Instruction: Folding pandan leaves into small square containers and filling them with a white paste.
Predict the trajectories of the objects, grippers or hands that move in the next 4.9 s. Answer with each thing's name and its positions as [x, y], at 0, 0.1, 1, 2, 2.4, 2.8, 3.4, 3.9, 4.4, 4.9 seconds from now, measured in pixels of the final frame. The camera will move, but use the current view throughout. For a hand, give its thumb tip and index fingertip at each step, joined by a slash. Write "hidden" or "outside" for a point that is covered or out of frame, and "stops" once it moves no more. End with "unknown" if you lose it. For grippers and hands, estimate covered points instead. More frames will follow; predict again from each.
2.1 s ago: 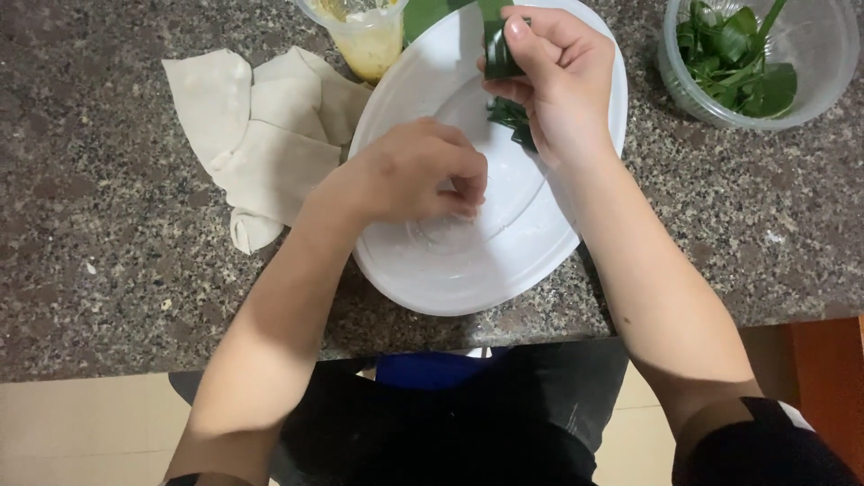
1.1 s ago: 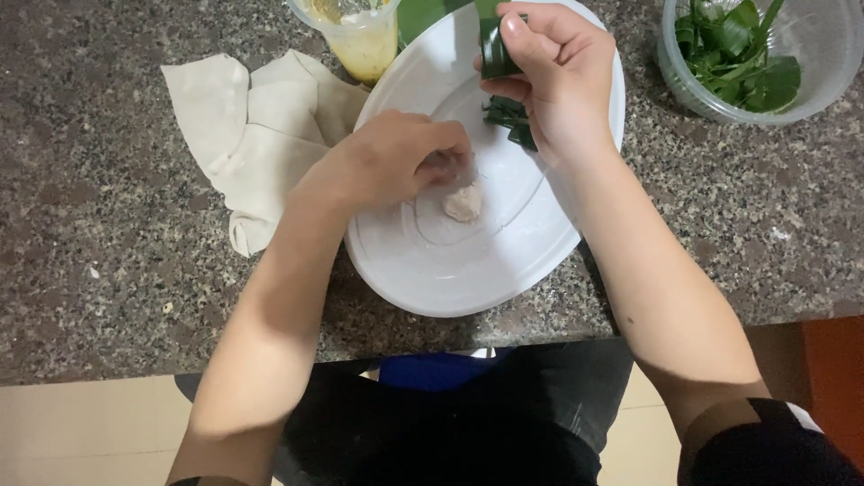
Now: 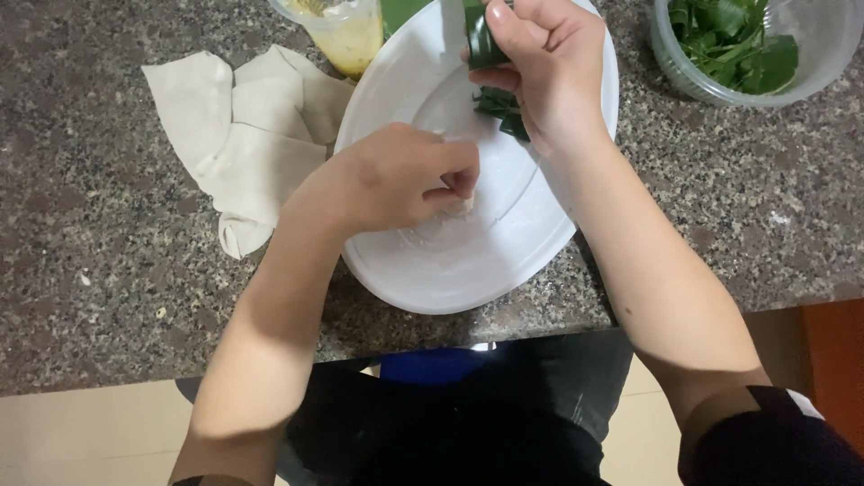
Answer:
green pandan leaf strip: [482, 34] [481, 36] [484, 26] [478, 35] [488, 27] [473, 24] [463, 159] [432, 109] [390, 57] [413, 91]
off-white cloth: [250, 140] [250, 140] [250, 140] [265, 144] [260, 146] [198, 155] stops
left hand: [453, 202]/[452, 189] [452, 202]/[449, 194] [466, 212]/[462, 187] [245, 188]/[259, 179] [249, 185]/[239, 177] [307, 188]/[301, 160] [439, 113]/[449, 82] [416, 106]/[420, 96] [402, 97]/[402, 83] [442, 135]/[417, 65]
right hand: [493, 10]/[479, 28] [492, 11]/[479, 28] [497, 6]/[483, 2] [493, 11]/[487, 0] [506, 8]/outside [485, 35]/outside [435, 87]/[427, 69] [447, 83]/[416, 94] [421, 113]/[421, 107] [424, 94]/[434, 117]

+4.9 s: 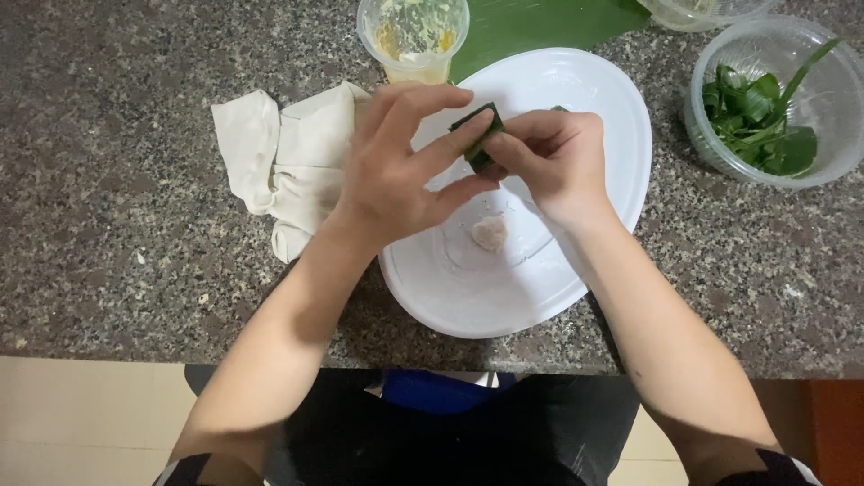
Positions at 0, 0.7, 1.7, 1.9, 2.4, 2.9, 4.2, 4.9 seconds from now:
green pandan leaf strip: [478, 135] [479, 139] [470, 131] [465, 134] [472, 125] [481, 139] [501, 105] [496, 108]
left hand: [501, 175]/[489, 116] [467, 138]/[477, 126] [468, 160]/[475, 137] [483, 182]/[473, 131] [464, 143]/[472, 133] [456, 143]/[478, 129] [446, 174]/[452, 158] [463, 183]/[461, 156]
right hand: [483, 138]/[488, 159] [467, 163]/[487, 113] [486, 135]/[485, 138] [486, 132]/[478, 136] [478, 156]/[482, 135] [471, 159]/[496, 133] [509, 114]/[522, 113] [502, 118]/[518, 117]

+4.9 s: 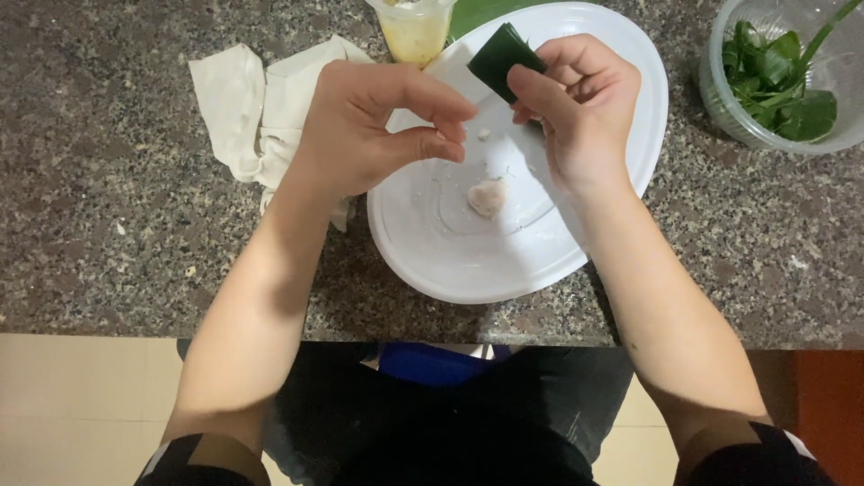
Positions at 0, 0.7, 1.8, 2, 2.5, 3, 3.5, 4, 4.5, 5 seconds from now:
left hand: [470, 145]/[468, 114] [468, 142]/[471, 126] [475, 140]/[462, 129] [473, 130]/[465, 126] [431, 118]/[423, 122] [240, 71]/[256, 68] [260, 27]/[269, 21] [448, 129]/[454, 106] [485, 194]/[489, 187] [490, 223]/[515, 170]

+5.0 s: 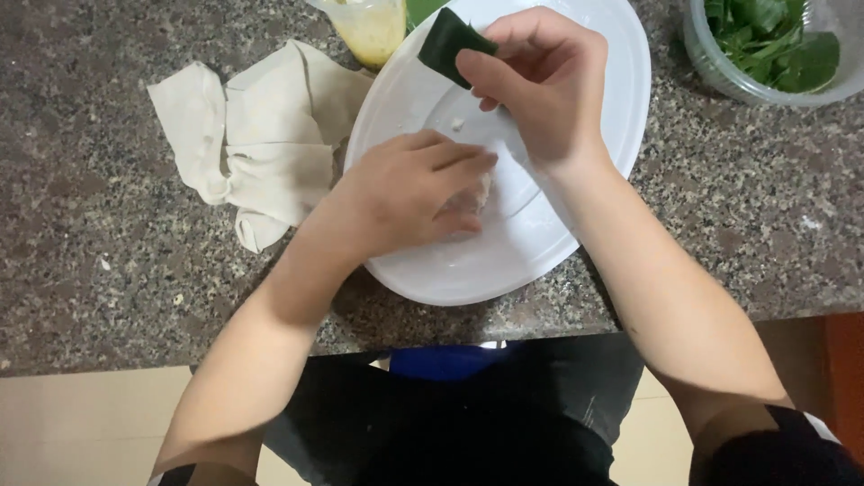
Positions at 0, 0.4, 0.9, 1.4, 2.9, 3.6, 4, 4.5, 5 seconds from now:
green pandan leaf strip: [452, 47] [449, 54] [451, 51] [475, 27] outside outside outside outside [521, 9]
lump of white paste: [471, 197] [488, 194] [486, 189] [484, 200] [474, 206] [490, 197] [490, 190] [474, 195] [484, 198]
left hand: [472, 218]/[489, 160] [486, 203]/[490, 187] [477, 207]/[497, 167] [478, 219]/[493, 175] [471, 199]/[467, 185] [488, 207]/[469, 196] [458, 189]/[457, 212] [480, 218]/[468, 178] [491, 205]/[485, 192]
right hand: [461, 56]/[477, 51] [457, 65]/[473, 61] [462, 61]/[478, 64] [501, 20]/[522, 42] outside outside outside outside/[584, 4] outside/[576, 16]

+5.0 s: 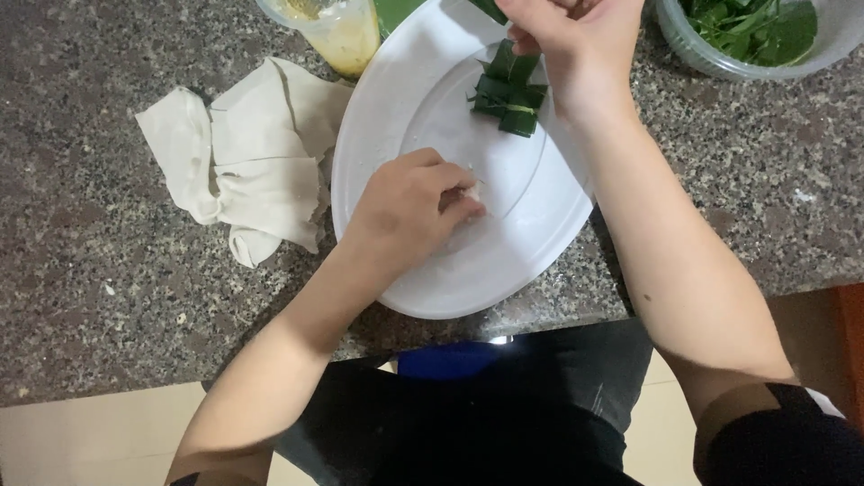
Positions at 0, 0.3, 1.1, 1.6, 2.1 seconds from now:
green pandan leaf strip: [489, 8] outside outside outside outside
left hand: [479, 203]/[472, 191] [479, 200]/[468, 201] [454, 224]/[463, 208] [456, 211]/[443, 221] [466, 231]/[473, 202]
right hand: outside/[544, 10] outside outside outside [475, 4]/[497, 1]

